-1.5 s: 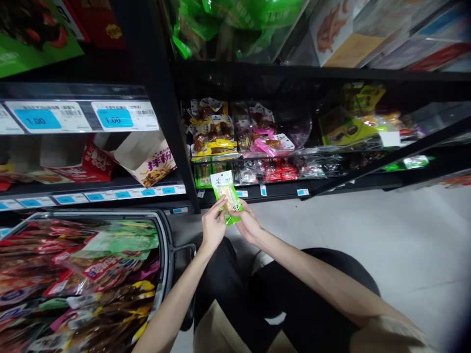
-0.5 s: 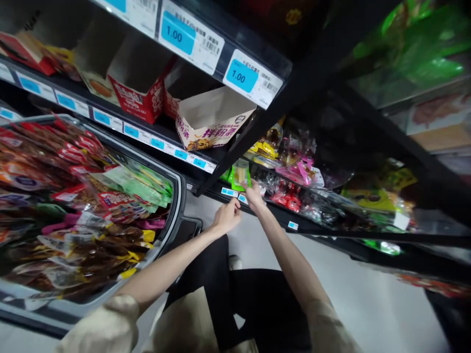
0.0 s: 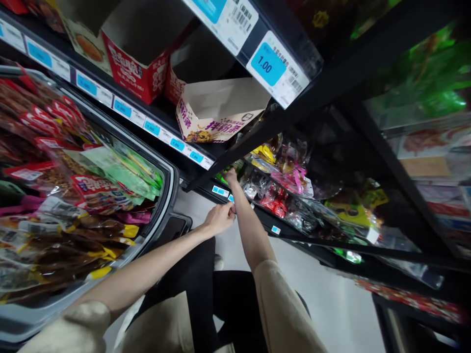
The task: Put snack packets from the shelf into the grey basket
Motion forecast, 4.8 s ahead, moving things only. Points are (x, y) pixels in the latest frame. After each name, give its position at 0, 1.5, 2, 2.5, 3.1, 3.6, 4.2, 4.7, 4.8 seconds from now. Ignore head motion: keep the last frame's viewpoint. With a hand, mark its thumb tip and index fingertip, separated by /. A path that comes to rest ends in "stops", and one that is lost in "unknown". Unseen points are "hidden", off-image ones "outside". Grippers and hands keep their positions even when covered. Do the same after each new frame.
green and white snack packet: hidden (131, 164) (191, 190) (237, 210) (243, 219) (245, 218) (243, 217) (244, 214) (245, 214)
right hand: (221, 168)/(224, 165) (146, 177)/(139, 173) (214, 197)/(222, 197) (241, 227)/(249, 224) (252, 215)/(249, 211) (252, 215)/(251, 210) (245, 219)/(248, 212) (255, 211)/(248, 206) (255, 211)/(249, 206)

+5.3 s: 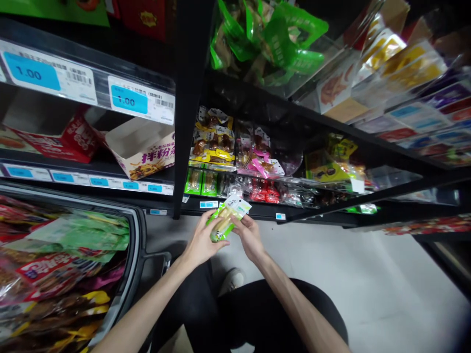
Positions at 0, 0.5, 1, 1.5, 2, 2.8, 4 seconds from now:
green and white snack packet: (229, 216) (218, 215) (222, 217) (227, 221) (223, 218) (229, 213) (219, 195)
left hand: (224, 238)/(224, 218) (220, 221)/(217, 215) (223, 225)/(220, 220) (224, 227)/(212, 222) (219, 218)/(225, 220) (226, 230)/(219, 221) unknown
right hand: (233, 215)/(230, 211) (224, 220)/(229, 214) (221, 227)/(223, 217) (237, 207)/(223, 210) (232, 211)/(227, 208) (237, 207)/(236, 206) (221, 199)/(225, 198)

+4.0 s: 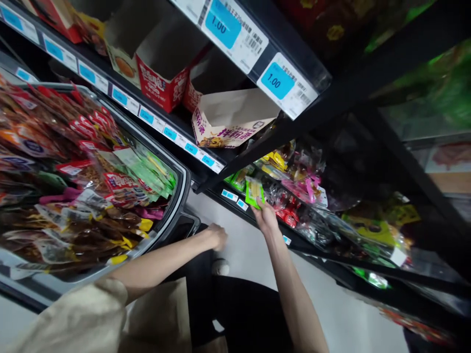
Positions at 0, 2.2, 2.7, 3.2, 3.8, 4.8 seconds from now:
green and white snack packet: hidden (153, 165) (162, 166) (254, 215) (246, 218) (245, 223)
right hand: (255, 197)/(258, 198) (166, 181)/(163, 180) (164, 180)/(178, 181) (249, 229)/(254, 217) (248, 220)/(245, 216) (250, 221)/(246, 219)

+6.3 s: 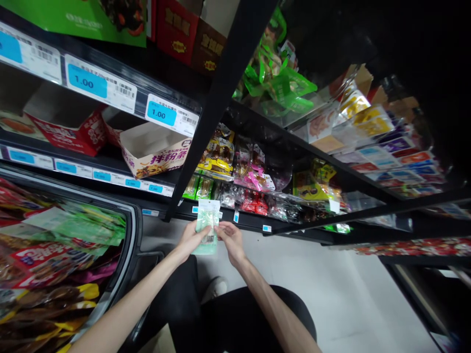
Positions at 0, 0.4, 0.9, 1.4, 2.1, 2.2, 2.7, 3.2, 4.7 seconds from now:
green and white snack packet: (207, 227) (206, 226) (207, 226) (207, 226) (183, 228) (185, 228) (197, 232) (211, 235) (209, 188)
left hand: (214, 226)/(213, 224) (214, 226)/(212, 224) (211, 223)/(211, 224) (203, 221)/(205, 219) (198, 215)/(196, 226) (196, 214)/(196, 226) (206, 222)/(203, 233) (207, 222)/(212, 229) (192, 270)/(202, 257)
right hand: (214, 229)/(218, 225) (213, 228)/(217, 226) (213, 228)/(217, 227) (215, 227)/(218, 227) (212, 229)/(208, 227) (212, 229)/(208, 227) (212, 229)/(207, 225) (218, 224)/(216, 224) (210, 189)/(216, 189)

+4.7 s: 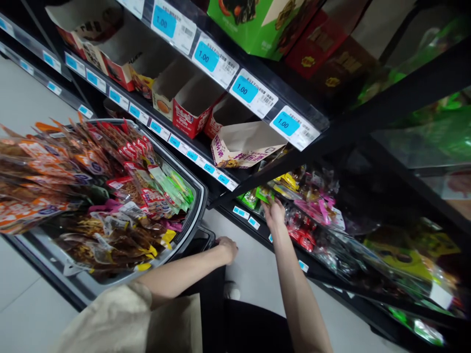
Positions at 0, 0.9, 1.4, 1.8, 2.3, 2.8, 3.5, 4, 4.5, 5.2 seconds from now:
green and white snack packet: hidden hidden hidden hidden (173, 183) (265, 247) (262, 242) (264, 247) (261, 244) (266, 245)

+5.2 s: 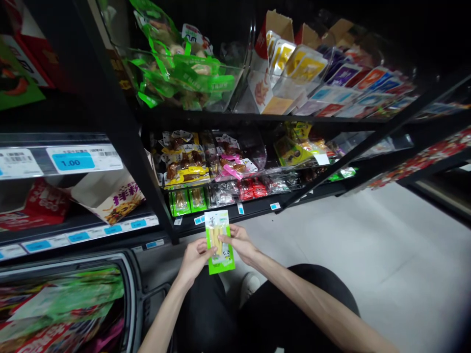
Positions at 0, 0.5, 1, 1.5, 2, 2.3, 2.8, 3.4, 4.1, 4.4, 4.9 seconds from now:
green and white snack packet: (219, 241) (214, 238) (218, 237) (217, 236) (208, 234) (208, 235) (208, 236) (210, 236) (211, 246) (207, 245) (216, 231)
left hand: (221, 251)/(216, 242) (217, 246)/(212, 239) (218, 246)/(210, 238) (215, 243)/(205, 233) (212, 243)/(214, 235) (209, 236)/(212, 236) (214, 240)/(213, 238) (213, 239)/(211, 238) (207, 235)/(211, 230) (211, 241)/(220, 241) (213, 237)/(216, 235)
right hand: (217, 240)/(218, 231) (213, 243)/(211, 235) (215, 242)/(214, 234) (214, 243)/(216, 234) (214, 238)/(208, 239) (214, 239)/(218, 228) (211, 243)/(214, 238) (212, 244)/(213, 238) (219, 230)/(214, 228) (214, 237)/(209, 231) (217, 234)/(218, 225)

